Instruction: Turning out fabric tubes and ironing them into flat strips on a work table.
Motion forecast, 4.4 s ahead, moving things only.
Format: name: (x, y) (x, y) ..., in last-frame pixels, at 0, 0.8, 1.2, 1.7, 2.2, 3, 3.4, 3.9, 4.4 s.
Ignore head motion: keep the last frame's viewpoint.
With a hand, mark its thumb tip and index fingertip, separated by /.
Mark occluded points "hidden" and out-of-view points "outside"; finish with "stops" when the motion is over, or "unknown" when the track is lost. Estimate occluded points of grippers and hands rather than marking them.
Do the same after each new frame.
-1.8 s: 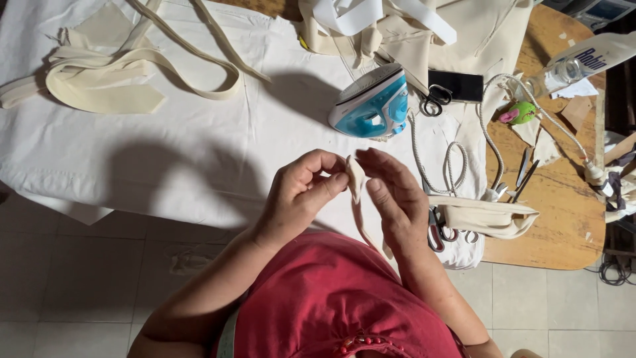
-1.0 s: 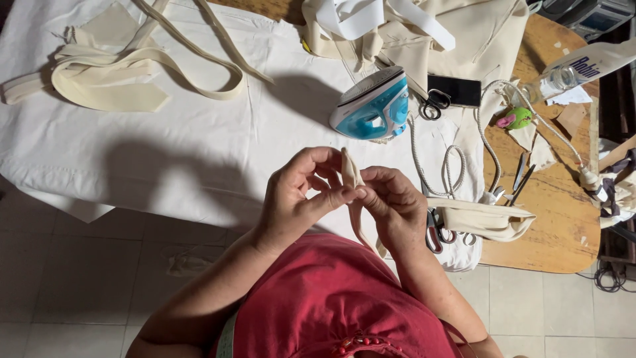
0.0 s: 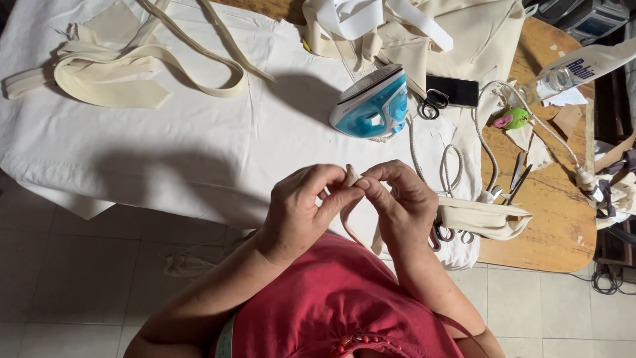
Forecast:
left hand: (361, 187)/(349, 176) (344, 173)/(342, 181) (358, 185)/(347, 172) (346, 181)/(346, 181) (347, 175)/(345, 170) (348, 173)/(343, 172) (348, 177)/(346, 176) (346, 173)/(339, 174) (352, 185)/(346, 172)
right hand: (364, 180)/(367, 180) (361, 173)/(356, 176) (365, 175)/(356, 180) (368, 171)/(360, 179) (359, 175)/(359, 173) (367, 172)/(367, 177) (381, 174)/(372, 176) (368, 177)/(364, 156) (338, 186)/(337, 188)

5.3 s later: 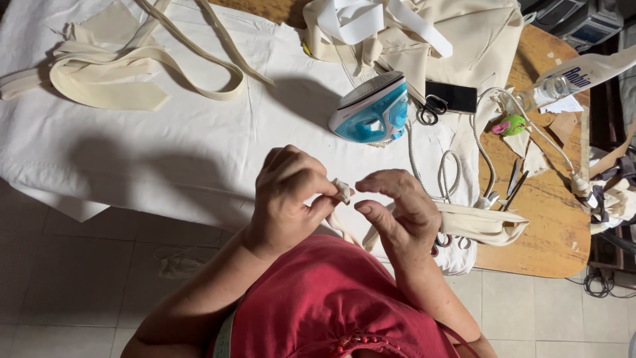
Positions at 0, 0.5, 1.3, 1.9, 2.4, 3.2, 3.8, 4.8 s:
cream fabric tube: (342, 192) (342, 183) (390, 209) (453, 279) (478, 311) (482, 303) (471, 292) (468, 283)
left hand: (341, 179)/(330, 193) (340, 192)/(349, 188) (380, 220)/(378, 216) (435, 265)/(431, 266) (479, 325)/(475, 305) (470, 295)/(464, 286) (471, 284)/(470, 284) (468, 279)/(466, 280)
right hand: (356, 204)/(365, 189) (351, 200)/(355, 198) (380, 217)/(386, 212) (453, 282)/(448, 276) (474, 314)/(467, 321) (463, 303)/(461, 308) (458, 295)/(455, 296) (459, 282)/(461, 286)

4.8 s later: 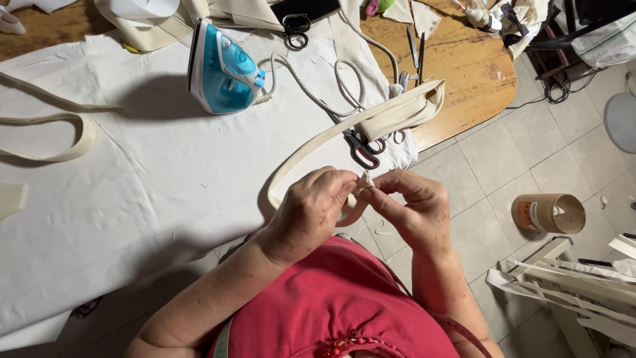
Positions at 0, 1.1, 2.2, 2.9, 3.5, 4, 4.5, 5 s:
cream fabric tube: (364, 184) (368, 172) (358, 171) (348, 173) (357, 172) (363, 167) (356, 172) (345, 117)
left hand: (357, 182)/(360, 182) (361, 176)/(360, 181) (363, 175)/(360, 165) (351, 182)/(351, 179) (346, 174)/(346, 177) (357, 170)/(354, 169) (347, 165)/(345, 175) (342, 166)/(340, 161)
right hand: (358, 189)/(363, 190) (368, 175)/(372, 173) (363, 170)/(368, 163) (359, 163)/(358, 163) (367, 168)/(383, 151) (367, 173)/(387, 150) (380, 163)/(383, 140) (358, 173)/(357, 147)

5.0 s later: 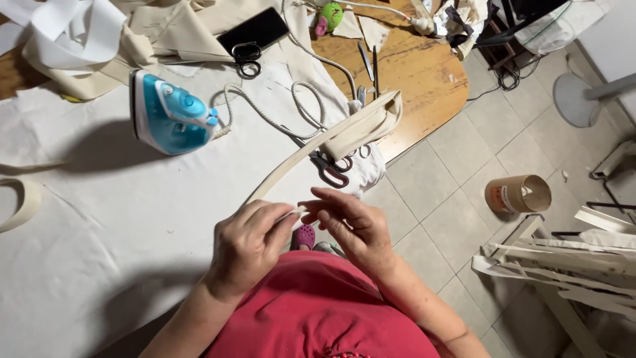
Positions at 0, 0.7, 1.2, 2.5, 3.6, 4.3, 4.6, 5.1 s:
cream fabric tube: (293, 162) (325, 128) (314, 141) (307, 130) (253, 178) (245, 218) (242, 221) (233, 223)
scissors with red and black handles: (330, 167) (330, 167) (330, 167) (330, 167) (302, 160) (289, 151) (286, 172) (280, 201)
metal tweezers: (365, 62) (365, 62) (365, 62) (358, 60) (337, 112) stops
left hand: (296, 212)/(294, 207) (310, 191)/(306, 193) (334, 167)/(330, 165) (283, 165)/(275, 166) (214, 207)/(219, 197) (222, 216)/(212, 204) (216, 215)/(210, 209) (214, 211)/(208, 204)
right hand: (315, 214)/(311, 187) (385, 122)/(389, 113) (353, 150)/(346, 134) (357, 68)/(358, 58) (295, 179)/(289, 172) (292, 159)/(283, 140) (297, 169)/(294, 165) (245, 202)/(249, 204)

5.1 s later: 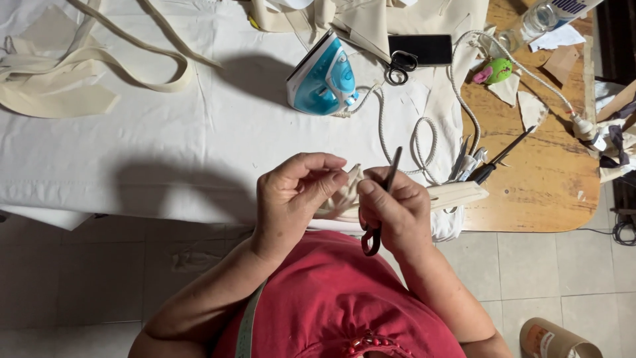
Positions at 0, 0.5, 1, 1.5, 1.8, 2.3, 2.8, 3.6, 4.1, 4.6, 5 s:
cream fabric tube: (346, 191) (357, 177) (348, 181) (353, 180) (357, 179) (356, 172) (352, 178) (344, 177) (345, 172) stops
left hand: (344, 172)/(343, 163) (353, 183)/(347, 173) (341, 180)/(340, 182) (347, 173)/(348, 179) (344, 170)/(345, 176) (347, 173)/(344, 179) (353, 183)/(349, 189) (344, 173)/(342, 179) (346, 173)/(344, 174) stops
right hand: (362, 181)/(362, 185) (362, 176)/(354, 179) (355, 179)/(352, 187) (366, 176)/(359, 180) (373, 176)/(370, 178) (355, 184)/(359, 179) (362, 180)/(362, 185) (376, 193)/(361, 197) (360, 196)/(356, 191) (369, 191)/(370, 184) (365, 189)/(377, 192)

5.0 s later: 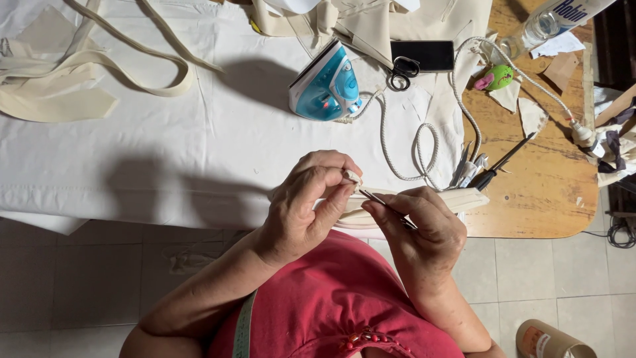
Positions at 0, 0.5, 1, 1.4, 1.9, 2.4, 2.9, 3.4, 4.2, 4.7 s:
cream fabric tube: (352, 183) (352, 181) (356, 174) (355, 168) (351, 166) (350, 164) (350, 168) (351, 178) (273, 177) (290, 195)
scissors with red and black handles: (396, 213) (397, 210) (402, 205) (400, 200) (393, 197) (391, 196) (403, 206) (400, 214) (408, 170) (447, 134)
left hand: (349, 185)/(349, 186) (352, 187)/(354, 186) (357, 178)/(357, 179) (351, 170)/(351, 174) (349, 169)/(349, 174) (350, 166)/(349, 173) (348, 170)/(348, 175) (348, 181)/(347, 188) (100, 98)/(87, 101) (260, 173)/(255, 157)
right hand: (369, 202)/(382, 205) (371, 196)/(381, 199) (377, 188)/(383, 188) (371, 181)/(379, 186) (369, 180)/(375, 183) (365, 177)/(367, 171) (366, 178)/(363, 165) (366, 192)/(363, 179) (391, 169)/(402, 172) (362, 188)/(371, 167)

